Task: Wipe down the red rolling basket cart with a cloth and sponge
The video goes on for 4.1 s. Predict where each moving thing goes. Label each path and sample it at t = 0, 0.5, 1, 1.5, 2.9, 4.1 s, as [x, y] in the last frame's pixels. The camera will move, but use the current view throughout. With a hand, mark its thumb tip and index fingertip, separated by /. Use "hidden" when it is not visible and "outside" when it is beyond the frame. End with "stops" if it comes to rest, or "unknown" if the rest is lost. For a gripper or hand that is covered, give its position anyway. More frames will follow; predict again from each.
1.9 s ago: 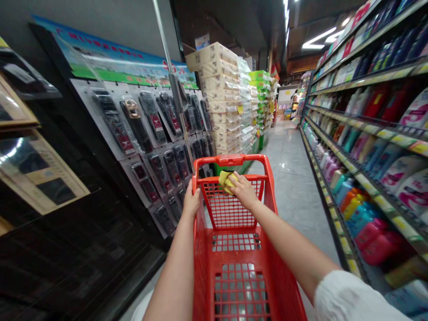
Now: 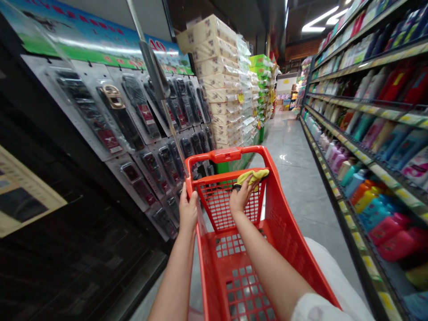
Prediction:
yellow and gray cleaning cloth: [251, 178] [211, 197] [228, 231] [239, 185] [252, 184] [197, 200]
right hand: [237, 189]/[250, 174] [206, 213]/[200, 209] [229, 237]/[222, 236] [249, 185]/[248, 180] [249, 191]/[246, 177] [200, 214]/[197, 193]

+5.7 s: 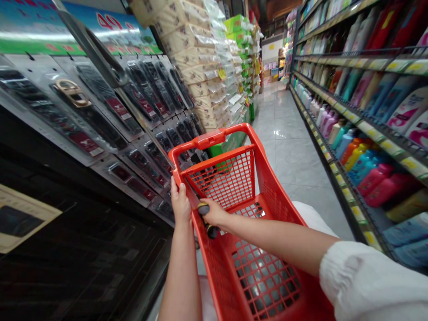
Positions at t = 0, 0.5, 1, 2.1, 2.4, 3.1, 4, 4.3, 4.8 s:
yellow and gray cleaning cloth: [207, 219] [198, 200] [209, 234] [203, 206] [213, 225] [239, 211] [244, 208] [227, 243] [245, 218]
left hand: [183, 181]/[174, 173] [179, 181]/[174, 174] [180, 181]/[172, 175] [181, 182]/[174, 174] [181, 182]/[174, 174] [192, 183]/[177, 171] stops
right hand: [202, 220]/[196, 205] [198, 207]/[189, 193] [205, 235]/[198, 225] [208, 212]/[199, 199] [216, 226]/[210, 217] [243, 207]/[242, 206] [240, 214]/[237, 214] [229, 243]/[226, 239] [242, 224]/[238, 220]

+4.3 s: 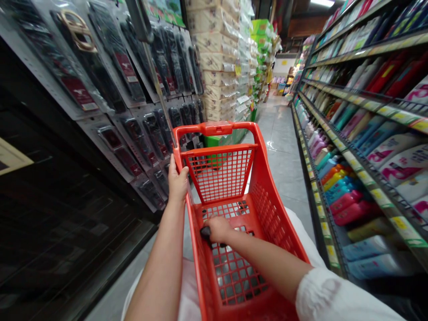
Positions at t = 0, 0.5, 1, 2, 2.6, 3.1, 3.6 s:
yellow and gray cleaning cloth: [207, 235] [230, 214] [244, 215] [203, 220] [219, 206] [213, 222] [201, 252]
left hand: [188, 168]/[175, 151] [188, 168]/[175, 151] [189, 169]/[175, 151] [188, 168]/[175, 152] [185, 167]/[170, 152] [182, 166]/[167, 153] [176, 162]/[170, 154]
right hand: [210, 235]/[207, 230] [226, 218]/[223, 214] [239, 216]/[237, 211] [204, 222]/[200, 217] [214, 210]/[211, 208] unknown

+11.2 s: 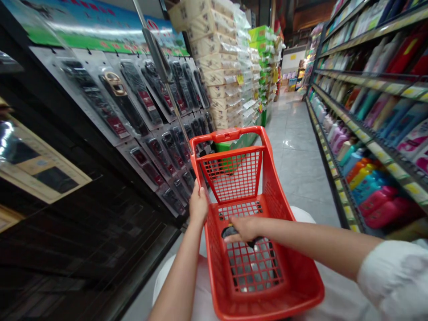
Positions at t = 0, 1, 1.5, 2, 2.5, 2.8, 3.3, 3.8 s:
yellow and gray cleaning cloth: [235, 235] [232, 222] [274, 291] [274, 291] [286, 291] [247, 294] [291, 225] [295, 255]
left hand: [203, 187]/[200, 177] [202, 189]/[200, 178] [206, 188]/[202, 177] [206, 187]/[203, 177] [206, 188]/[201, 177] [207, 188]/[198, 176] [212, 196]/[200, 179] [215, 189]/[206, 172]
right hand: [227, 246]/[232, 229] [236, 227]/[230, 222] [277, 297]/[271, 302] [268, 296]/[261, 297] [288, 296]/[272, 296] [258, 320]/[243, 312] [291, 222]/[293, 225] [302, 259]/[293, 258]

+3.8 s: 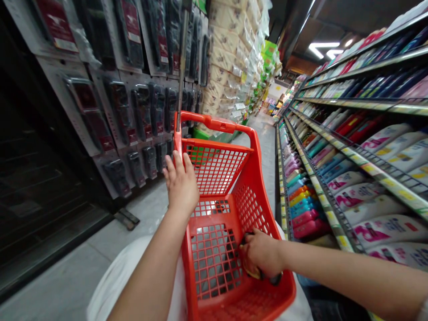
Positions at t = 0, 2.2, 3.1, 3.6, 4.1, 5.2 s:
yellow and gray cleaning cloth: [255, 263] [233, 234] [234, 187] [239, 184] [247, 181] [234, 185]
red rolling basket cart: [219, 214] [216, 214] [213, 208] stops
left hand: [193, 179]/[189, 155] [194, 180]/[198, 178] [193, 182]/[199, 186] [192, 184]/[201, 186] [188, 185]/[198, 184] [186, 187]/[197, 188]
right hand: [261, 267]/[252, 265] [220, 224]/[217, 219] [226, 198]/[226, 196] unknown

